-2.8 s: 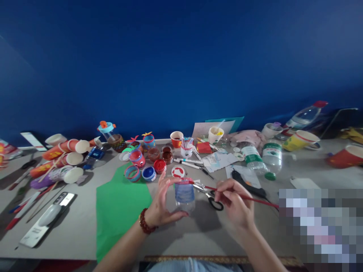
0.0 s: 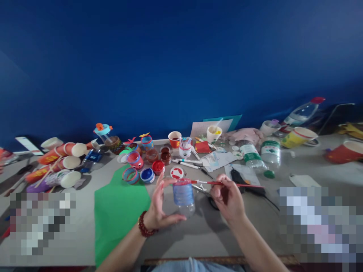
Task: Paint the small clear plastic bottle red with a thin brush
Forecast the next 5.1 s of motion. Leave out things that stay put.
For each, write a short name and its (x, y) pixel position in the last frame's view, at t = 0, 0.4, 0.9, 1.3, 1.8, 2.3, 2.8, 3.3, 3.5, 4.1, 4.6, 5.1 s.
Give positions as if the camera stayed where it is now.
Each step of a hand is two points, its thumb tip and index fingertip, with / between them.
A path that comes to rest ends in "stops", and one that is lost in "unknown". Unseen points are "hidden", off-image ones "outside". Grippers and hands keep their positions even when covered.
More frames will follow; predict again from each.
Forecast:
small clear plastic bottle with blue band: (183, 197) (182, 195) (175, 189) (176, 191) (181, 196) (181, 195) (183, 196) stops
thin red paintbrush: (226, 184) (230, 183) (219, 205) (203, 209) (206, 204) (249, 214) (232, 202) (233, 200) (232, 200) (233, 197) (234, 196) (236, 192)
left hand: (186, 222)/(162, 183) (184, 223)/(158, 181) (163, 207)/(157, 167) (164, 207)/(159, 168) (178, 222)/(159, 174) (184, 217)/(162, 180) (189, 219)/(171, 185) (190, 221)/(172, 184) (189, 219)/(169, 185) (188, 221)/(166, 185) stops
right hand: (221, 177)/(219, 182) (224, 176)/(221, 180) (203, 199)/(201, 174) (185, 223)/(193, 175) (186, 215)/(194, 178) (222, 193)/(215, 179) (222, 197)/(219, 201) (217, 196)/(214, 199) (222, 196)/(218, 199) (224, 193)/(221, 196) (225, 192)/(222, 194) (230, 189)/(227, 191)

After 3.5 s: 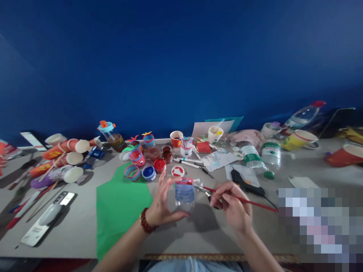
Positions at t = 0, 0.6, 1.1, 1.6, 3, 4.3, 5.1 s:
small clear plastic bottle with blue band: (184, 194) (185, 194) (184, 194) (183, 194) (181, 186) (183, 184) (187, 183)
thin red paintbrush: (233, 197) (233, 194) (234, 193) (236, 190) (205, 205) (207, 205) (209, 198)
left hand: (189, 216)/(171, 181) (189, 217)/(169, 181) (188, 217)/(168, 180) (188, 219)/(166, 179) (183, 208)/(161, 175) unknown
right hand: (222, 193)/(219, 196) (224, 191)/(221, 193) (226, 190)/(223, 192) (230, 187)/(227, 189) (187, 199)/(190, 177) (190, 196)/(195, 175) (193, 193)/(203, 172)

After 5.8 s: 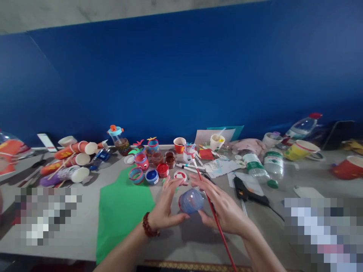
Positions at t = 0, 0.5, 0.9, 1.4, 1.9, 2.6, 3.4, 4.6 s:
small clear plastic bottle with blue band: (191, 201) (188, 206) (183, 194) (180, 187) (181, 189) (184, 204) (183, 201) (181, 188)
thin red paintbrush: (212, 208) (213, 215) (243, 211) (232, 188) (230, 184) (184, 154) (176, 154) (233, 181)
left hand: (189, 220)/(183, 181) (186, 218)/(184, 180) (181, 196)/(180, 177) (179, 188)/(180, 180) (180, 192)/(181, 182) (180, 212)/(185, 190) (180, 209)/(185, 189) (179, 190)/(181, 182)
right hand: (203, 209)/(191, 182) (200, 212)/(186, 182) (217, 185)/(204, 174) (221, 179)/(211, 181) (211, 175)/(210, 177) (171, 155)/(171, 163) (164, 158)/(169, 167) (222, 176)/(217, 181)

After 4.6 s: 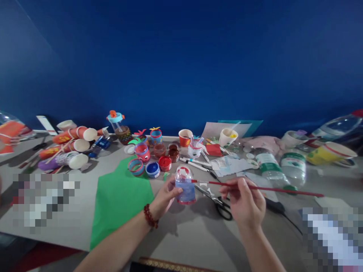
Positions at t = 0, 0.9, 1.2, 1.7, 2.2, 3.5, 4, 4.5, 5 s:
thin red paintbrush: (252, 188) (239, 183) (240, 183) stops
right hand: (239, 179)/(229, 184) (231, 175)/(224, 182) (231, 174)/(224, 182) (231, 175)/(226, 182) (232, 175)/(226, 182) (233, 173)/(227, 180) stops

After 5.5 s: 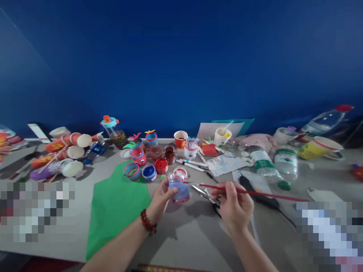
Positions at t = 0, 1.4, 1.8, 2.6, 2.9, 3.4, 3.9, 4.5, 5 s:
thin red paintbrush: (244, 191) (239, 191) (240, 190) (239, 191) (239, 190) (240, 191) (240, 190) (240, 187) (239, 185)

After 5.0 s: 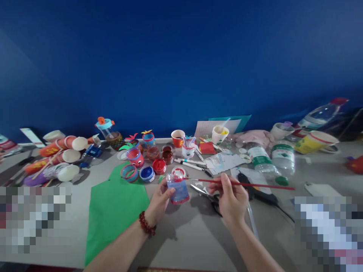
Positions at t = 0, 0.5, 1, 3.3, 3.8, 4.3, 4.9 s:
thin red paintbrush: (237, 184) (237, 184) (237, 185) (221, 202) (237, 197) stops
right hand: (223, 175)/(216, 181) (224, 175)/(217, 181) (224, 174)/(217, 181) (209, 198)/(198, 191) (226, 186)/(218, 190) (217, 189)/(209, 192) (217, 186)/(210, 190)

